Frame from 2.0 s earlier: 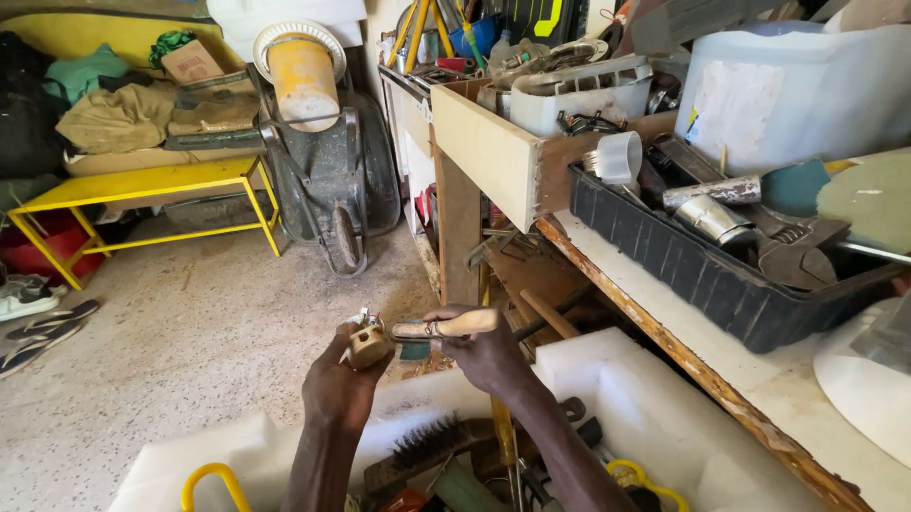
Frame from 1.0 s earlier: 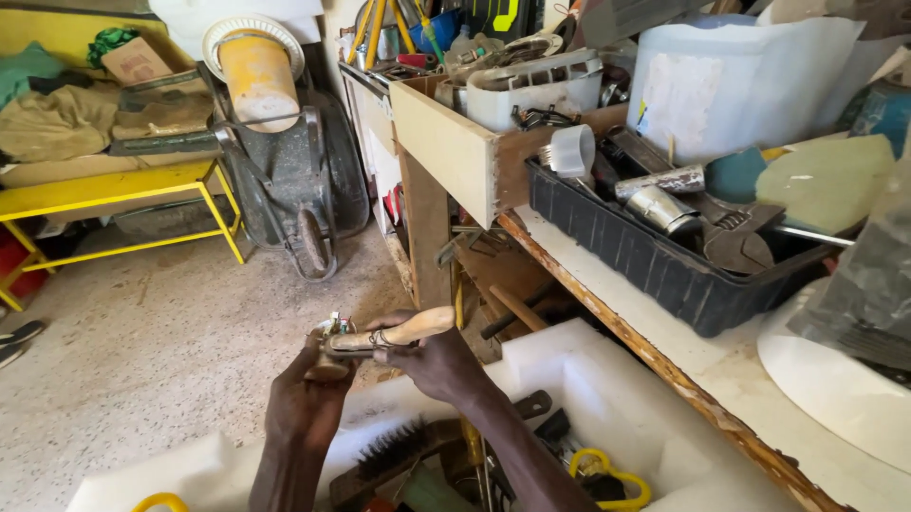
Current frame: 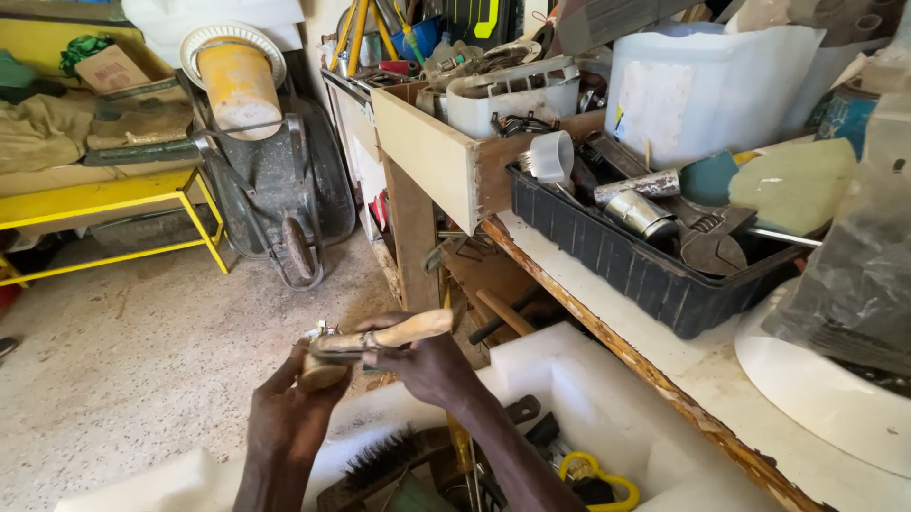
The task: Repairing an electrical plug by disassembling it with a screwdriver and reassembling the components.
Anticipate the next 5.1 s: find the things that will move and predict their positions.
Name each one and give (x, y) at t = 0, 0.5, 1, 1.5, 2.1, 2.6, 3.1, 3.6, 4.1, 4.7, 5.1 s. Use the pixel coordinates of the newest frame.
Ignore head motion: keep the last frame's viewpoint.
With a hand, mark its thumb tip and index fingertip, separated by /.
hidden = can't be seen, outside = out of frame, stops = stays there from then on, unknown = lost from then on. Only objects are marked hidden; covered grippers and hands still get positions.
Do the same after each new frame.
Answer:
beige electrical plug: (323, 373) (323, 375) (312, 368) (311, 364) (309, 366) (303, 367) (306, 370) (307, 372) (313, 376) stops
left hand: (303, 353)/(311, 344) (302, 347)/(314, 343) (283, 346)/(304, 345) (277, 346)/(311, 345) (282, 346)/(306, 347) (279, 349)/(296, 349) (283, 351)/(296, 350) (275, 358)/(296, 351) (283, 350)/(303, 350) (296, 365)/(305, 347) (299, 365)/(303, 346)

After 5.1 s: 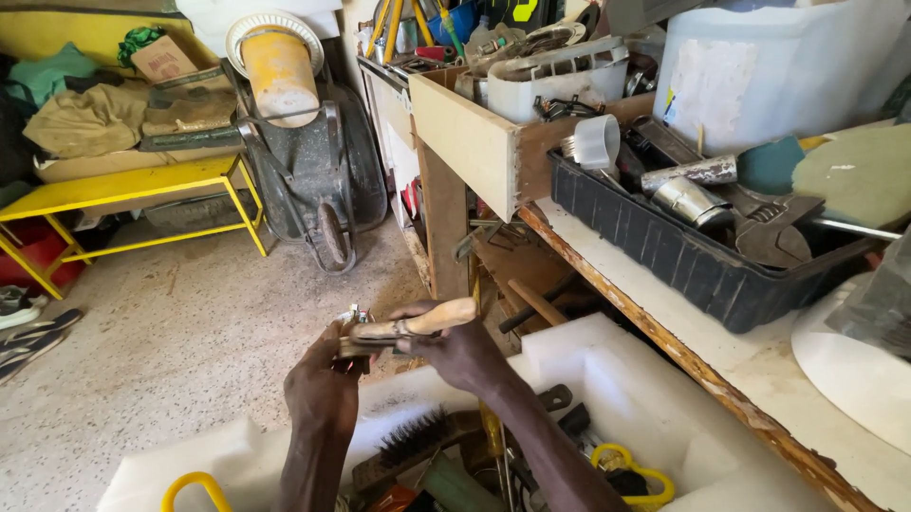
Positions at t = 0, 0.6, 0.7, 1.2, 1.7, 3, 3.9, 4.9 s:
beige electrical plug: (353, 351) (341, 350) (342, 358) (329, 364) (335, 357) (335, 355) (355, 361) (333, 354)
wooden-handled paintbrush: (406, 327) (416, 319) (404, 330) (402, 332) (405, 329) (420, 324) (414, 325) (425, 331)
left hand: (339, 342)/(342, 325) (310, 326)/(331, 327) (309, 331)/(334, 328) (281, 349)/(327, 346) (292, 331)/(348, 335) (287, 346)/(341, 335) (314, 326)/(346, 328) (292, 340)/(332, 329)
right hand: (400, 346)/(392, 318) (401, 344)/(398, 314) (388, 353)/(384, 321) (386, 353)/(383, 322) (392, 352)/(388, 321) (408, 349)/(410, 316) (397, 349)/(397, 317) (409, 354)/(413, 318)

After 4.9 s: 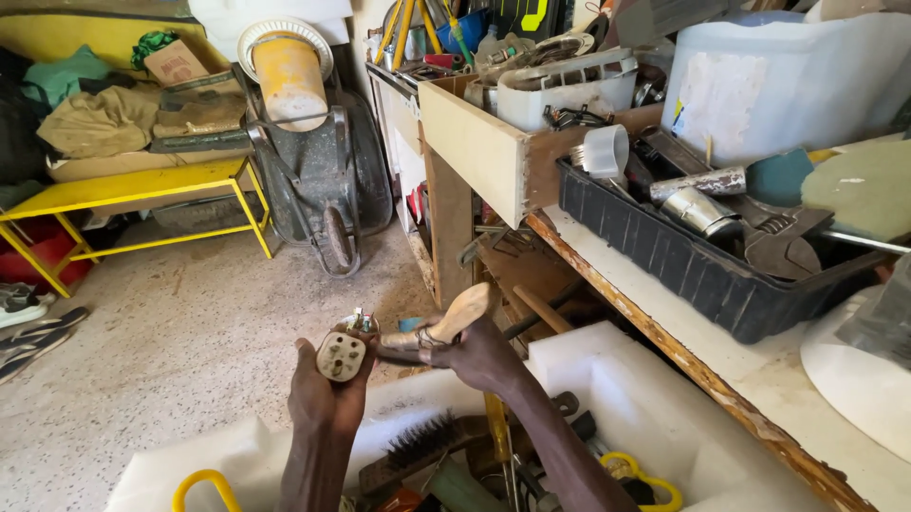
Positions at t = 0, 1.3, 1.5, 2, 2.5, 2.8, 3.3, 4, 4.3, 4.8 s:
beige electrical plug: (340, 357) (346, 360) (345, 369) (354, 367) (366, 369) (367, 371) (359, 368) (360, 366) (328, 361) (319, 363)
wooden-handled paintbrush: (431, 336) (432, 321) (397, 348) (404, 344) (402, 342) (404, 343) (411, 334) (420, 330) (417, 364) (387, 457)
left hand: (300, 341)/(339, 331) (315, 325)/(350, 332) (312, 330)/(358, 345) (328, 331)/(362, 339) (341, 323)/(379, 347) (339, 327)/(381, 350) (345, 324)/(373, 344) (341, 324)/(369, 336) (278, 329)/(338, 334) (276, 334)/(312, 343)
right hand: (416, 358)/(420, 322) (419, 343)/(414, 317) (392, 367)/(378, 342) (399, 364)/(384, 340) (395, 362)/(382, 334) (399, 360)/(387, 337) (409, 353)/(398, 326) (405, 358)/(400, 325) (404, 383)/(411, 374) (440, 354)/(456, 351)

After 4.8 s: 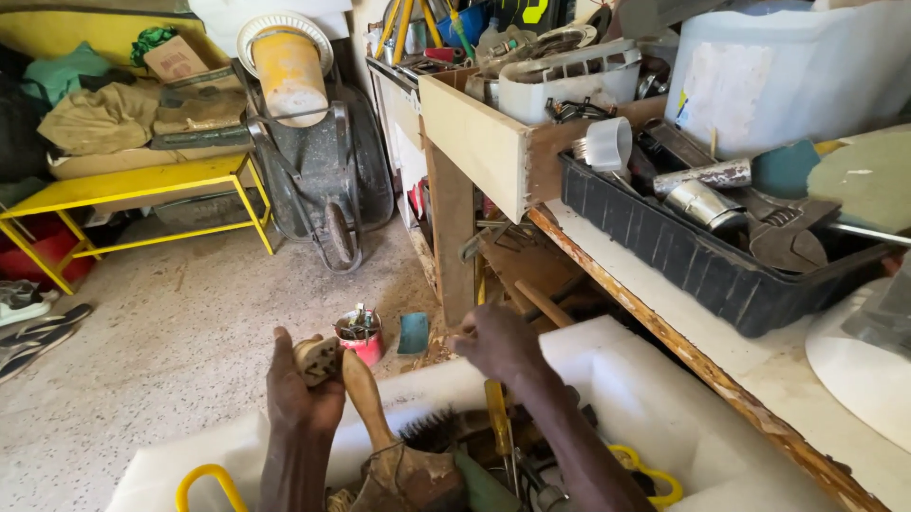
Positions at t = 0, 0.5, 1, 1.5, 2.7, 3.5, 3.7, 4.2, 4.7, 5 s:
beige electrical plug: (319, 360) (330, 356) (350, 355) (342, 352) (293, 359) (266, 359) (262, 362) (279, 359) stops
dark-handled screwdriver: (511, 438) (502, 417) (500, 341) (472, 302) (397, 314) (373, 324) (375, 327) (393, 319) (398, 315) (400, 320)
left hand: (276, 331)/(311, 340) (282, 331)/(335, 330) (302, 340)/(352, 328) (314, 331)/(344, 325) (271, 334)/(286, 329) (262, 339)/(263, 326) (269, 342)/(267, 327) (289, 339)/(286, 331) (293, 336)/(291, 331) (297, 337)/(292, 330)
right hand: (440, 351)/(456, 348) (466, 377)/(480, 368) (507, 259)/(507, 282) (543, 245)/(530, 242) (436, 287)/(448, 274) (417, 311)/(407, 295) (414, 312)/(416, 292) (422, 299)/(430, 288) (424, 300)/(429, 286) (427, 296)/(441, 292)

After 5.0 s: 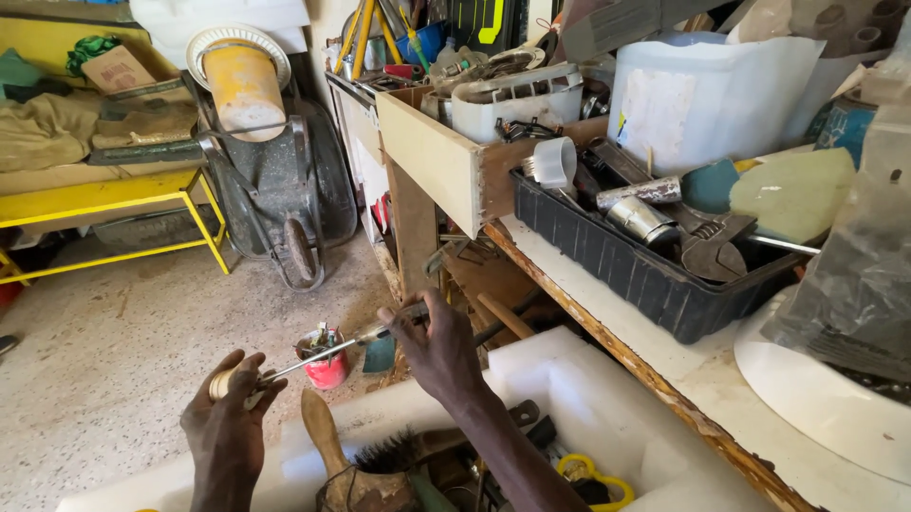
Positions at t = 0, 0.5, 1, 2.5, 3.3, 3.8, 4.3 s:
dark-handled screwdriver: (356, 340) (352, 348) (346, 351) (331, 369) stops
left hand: (250, 362)/(245, 354) (255, 372)/(253, 365) (256, 373)/(254, 364) (253, 385)/(253, 385) (214, 392)/(232, 377) (220, 387)/(229, 376) (244, 390)/(241, 378)
right hand: (384, 313)/(400, 308) (397, 306)/(400, 328) (388, 313)/(392, 326) (357, 343)/(370, 309) (353, 368)/(353, 346) (353, 367)/(353, 341) (356, 342)/(368, 335)

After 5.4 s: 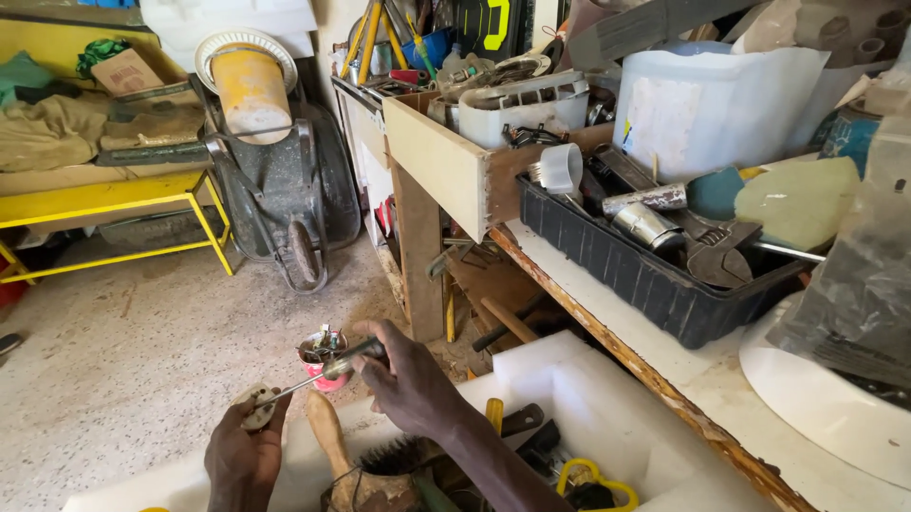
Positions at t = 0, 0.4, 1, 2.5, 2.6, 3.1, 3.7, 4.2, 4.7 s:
dark-handled screwdriver: (325, 373) (333, 371) (314, 386) (306, 378) (310, 374) (320, 372) (322, 375) stops
right hand: (357, 356)/(355, 335) (353, 348)/(368, 339) (356, 382)/(349, 357) (348, 358)/(340, 329) (348, 353)/(345, 335) (345, 349)/(346, 328) (351, 339)/(356, 320) (345, 355)/(348, 351) (347, 360)/(343, 340)

